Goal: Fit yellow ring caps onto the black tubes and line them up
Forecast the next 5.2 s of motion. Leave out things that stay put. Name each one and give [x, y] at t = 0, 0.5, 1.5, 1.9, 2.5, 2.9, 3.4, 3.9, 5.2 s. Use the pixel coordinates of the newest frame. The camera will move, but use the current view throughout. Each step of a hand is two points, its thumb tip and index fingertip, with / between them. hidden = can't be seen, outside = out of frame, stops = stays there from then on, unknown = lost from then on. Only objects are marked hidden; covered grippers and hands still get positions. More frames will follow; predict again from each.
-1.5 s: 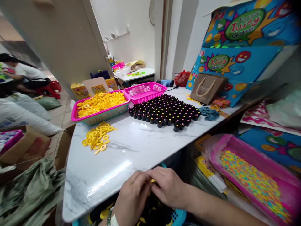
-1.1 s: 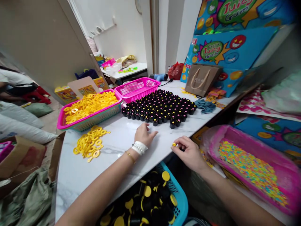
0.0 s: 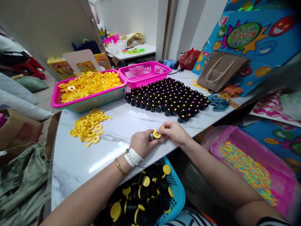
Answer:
yellow ring cap: [157, 134] [159, 134] [156, 136] [155, 135] [157, 138] [165, 164] hidden hidden hidden
black tube: [154, 136] [157, 137] [155, 139] [154, 138] [155, 141] [164, 169] hidden hidden hidden
left hand: [160, 140]/[155, 136] [160, 140]/[160, 134] [159, 138]/[158, 137] [160, 137]/[157, 133] [161, 140]/[157, 138] [166, 179]/[154, 172] [175, 128]/[171, 125] [184, 125]/[175, 116] [166, 116]/[161, 114]
right hand: [156, 131]/[160, 132] [158, 129]/[163, 131] [154, 131]/[161, 132] [155, 132]/[161, 133] [154, 132]/[156, 133] [159, 169]/[162, 167] [202, 115]/[202, 113] [190, 123]/[187, 112] [176, 130]/[177, 110]

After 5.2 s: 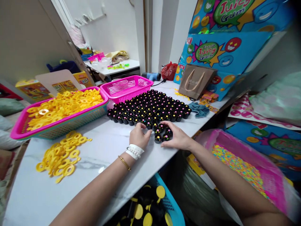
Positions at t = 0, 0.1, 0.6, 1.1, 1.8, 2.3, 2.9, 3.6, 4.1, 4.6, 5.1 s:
black tube: hidden hidden hidden hidden hidden hidden [96, 157] outside outside outside outside
left hand: [151, 130]/[146, 128] [151, 131]/[146, 129] [151, 130]/[147, 129] [151, 131]/[148, 127] [155, 138]/[150, 130] [105, 150]/[107, 142] [99, 160]/[99, 154] outside outside outside outside
right hand: [161, 145]/[161, 123] [160, 145]/[160, 123] [158, 145]/[157, 123] [156, 146]/[154, 124] [152, 146]/[148, 127] [110, 165]/[107, 138] [112, 163]/[108, 139] [75, 196]/[76, 194] outside outside outside

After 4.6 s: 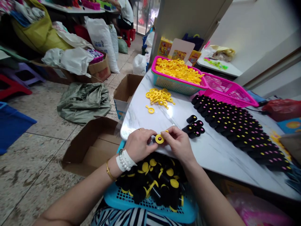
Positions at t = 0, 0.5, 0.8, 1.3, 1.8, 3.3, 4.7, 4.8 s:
yellow ring cap: [151, 110] [151, 110] [151, 110] [151, 110] [151, 110] [185, 144] [169, 140] [169, 138]
black tube: [186, 129] [186, 129] [186, 129] [186, 129] [186, 129] [186, 129] [166, 141] [167, 141]
left hand: [156, 143]/[157, 139] [160, 144]/[159, 137] [160, 134]/[158, 140] [162, 144]/[161, 135] [162, 144]/[161, 141] [190, 131]/[183, 138] [171, 144]/[172, 142] [174, 140]/[173, 140]
right hand: [161, 132]/[165, 136] [160, 132]/[164, 136] [161, 132]/[165, 136] [162, 133]/[163, 138] [160, 137]/[163, 138] [198, 146]/[191, 146] [173, 136]/[173, 138] [173, 136]/[174, 138]

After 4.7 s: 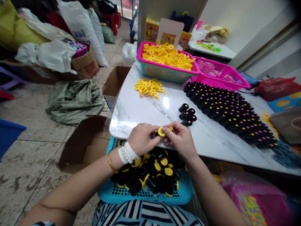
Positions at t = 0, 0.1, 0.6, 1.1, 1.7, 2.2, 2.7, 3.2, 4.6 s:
yellow ring cap: hidden hidden hidden hidden hidden [146, 99] [196, 138] [195, 134] [183, 132]
black tube: [187, 123] [187, 123] [187, 123] [187, 123] [187, 123] [187, 123] [187, 123] [180, 131] [178, 132]
left hand: [162, 136]/[163, 134] [164, 132]/[164, 132] [165, 136]/[164, 128] [162, 136]/[162, 134] [146, 112]/[144, 106] [148, 101]/[145, 101] [189, 130]/[182, 122] [181, 134]/[179, 128] [185, 138]/[183, 135]
right hand: [162, 128]/[164, 130] [163, 128]/[164, 130] [165, 128]/[165, 130] [158, 129]/[163, 128] [157, 162]/[158, 151] [177, 152]/[173, 149] [199, 138]/[194, 135] [199, 133]/[195, 131] [187, 127]/[188, 130]

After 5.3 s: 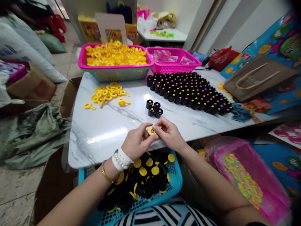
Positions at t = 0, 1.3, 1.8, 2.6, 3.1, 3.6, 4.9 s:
yellow ring cap: [152, 131] [152, 141] hidden hidden hidden hidden hidden
black tube: [149, 133] [150, 143] hidden hidden hidden hidden hidden
yellow ring cap: [122, 102] [122, 102] [122, 102] [162, 131] [150, 132] [149, 130] [149, 133]
black tube: [152, 112] [152, 112] [152, 112] [151, 111] [144, 130] [142, 132] [145, 137]
left hand: [156, 134]/[155, 129] [159, 148]/[150, 139] [126, 110]/[121, 101] [154, 115]/[148, 109] [143, 137]/[144, 130] [144, 136]/[145, 130] [148, 139]/[146, 134]
right hand: [153, 128]/[156, 130] [149, 143]/[152, 139] [142, 155]/[146, 158] [163, 131]/[166, 128] [152, 129]/[150, 128] [143, 124]/[145, 126] [152, 128]/[147, 128]

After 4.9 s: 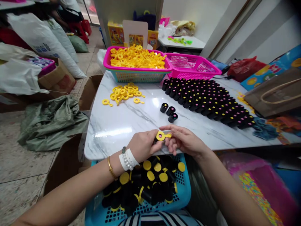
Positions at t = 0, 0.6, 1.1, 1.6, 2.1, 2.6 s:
yellow ring cap: [106, 102] [106, 102] [106, 102] [106, 102] [159, 140] [167, 128]
black tube: [173, 117] [173, 117] [173, 117] [173, 117] [173, 117] [167, 120]
left hand: [161, 141]/[159, 136] [159, 141]/[155, 136] [121, 121]/[119, 116] [115, 110]/[112, 110] [165, 143]/[166, 136] [168, 124]/[168, 118]
right hand: [168, 130]/[161, 130] [156, 134]/[159, 133] [156, 166]/[158, 167] [167, 143]/[166, 146] [166, 136]/[162, 134] [173, 125]/[168, 120]

